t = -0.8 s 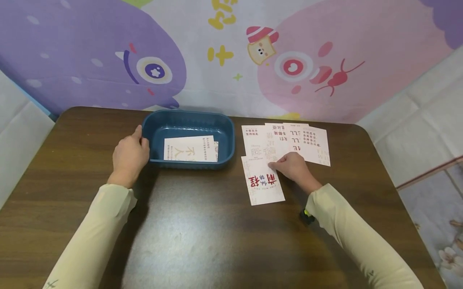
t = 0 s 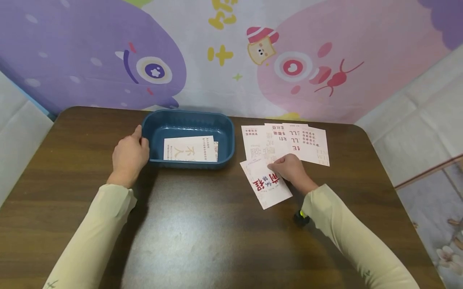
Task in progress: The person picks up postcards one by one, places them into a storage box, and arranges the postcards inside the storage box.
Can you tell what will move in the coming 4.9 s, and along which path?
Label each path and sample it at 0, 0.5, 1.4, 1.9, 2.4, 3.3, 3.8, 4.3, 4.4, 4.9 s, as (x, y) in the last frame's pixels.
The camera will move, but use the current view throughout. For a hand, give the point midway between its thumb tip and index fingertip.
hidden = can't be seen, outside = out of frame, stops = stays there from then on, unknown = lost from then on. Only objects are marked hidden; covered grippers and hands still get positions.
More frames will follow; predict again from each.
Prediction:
white postcard with large red Chinese characters: (265, 182) (270, 180) (279, 164) (270, 153) (259, 148) (247, 143) (241, 141) (232, 138) (230, 138) (221, 136)
right hand: (268, 167) (272, 159) (274, 142) (258, 130) (244, 126) (230, 123) (223, 121) (215, 119) (213, 119) (205, 117)

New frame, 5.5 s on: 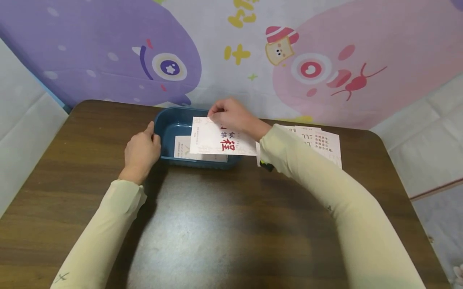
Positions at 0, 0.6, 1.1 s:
white postcard with large red Chinese characters: (223, 136) (214, 136) (208, 136)
right hand: (208, 118) (199, 117) (196, 118)

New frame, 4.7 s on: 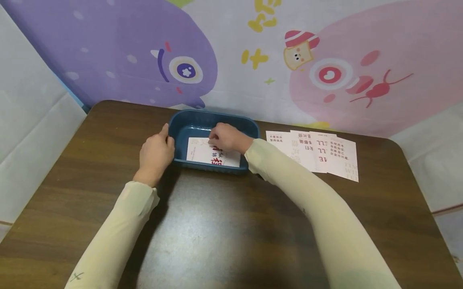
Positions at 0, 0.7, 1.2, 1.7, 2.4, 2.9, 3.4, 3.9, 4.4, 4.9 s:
right hand: (208, 142) (222, 138) (236, 137) (253, 134) (281, 133) (300, 134) (323, 137) (339, 144) (346, 153) (348, 155)

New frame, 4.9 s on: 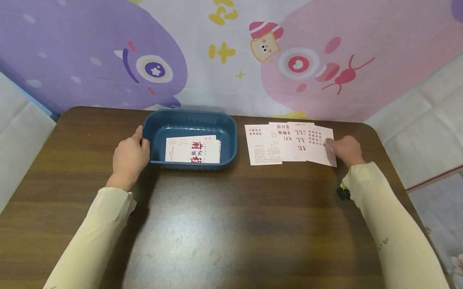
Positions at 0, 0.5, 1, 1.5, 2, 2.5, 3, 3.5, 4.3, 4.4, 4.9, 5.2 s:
white postcard with four lines of small red text: (320, 145) (319, 145) (316, 144) (317, 144) (323, 145) (317, 143) (303, 140) (282, 139) (267, 133) (265, 133) (252, 130) (245, 128)
right hand: (326, 144) (322, 145) (318, 145) (320, 145) (332, 143) (327, 133) (303, 127) (279, 124) (262, 117) (261, 117) (250, 114) (245, 112)

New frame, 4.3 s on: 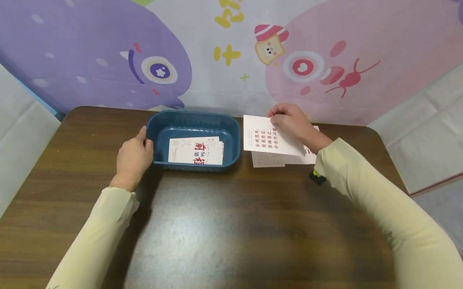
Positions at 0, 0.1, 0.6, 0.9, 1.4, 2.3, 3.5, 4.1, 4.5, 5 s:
white postcard with four lines of small red text: (273, 136) (272, 135) (261, 132) (256, 130) (247, 129) (231, 129) (215, 129) (210, 130) (205, 132) hidden
right hand: (266, 119) (264, 119) (253, 116) (248, 114) (240, 113) (225, 113) (212, 113) (206, 115) (201, 116) unknown

